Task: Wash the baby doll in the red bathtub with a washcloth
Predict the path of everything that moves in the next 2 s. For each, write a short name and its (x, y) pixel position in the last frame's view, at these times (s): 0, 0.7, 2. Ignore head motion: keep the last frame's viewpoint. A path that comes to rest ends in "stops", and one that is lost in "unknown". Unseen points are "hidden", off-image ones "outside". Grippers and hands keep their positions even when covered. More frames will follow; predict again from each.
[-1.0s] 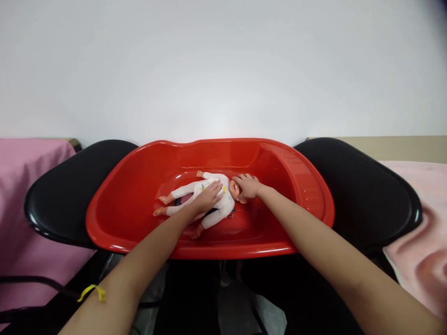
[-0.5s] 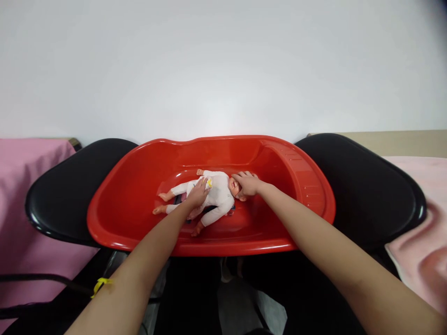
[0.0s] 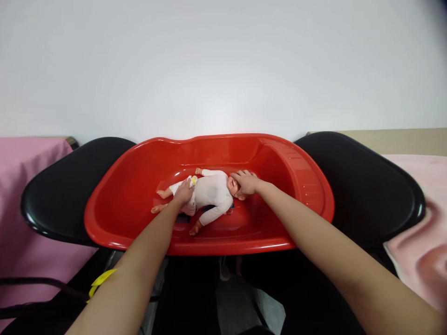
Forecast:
white washcloth with yellow print: hidden (176, 193) (199, 186)

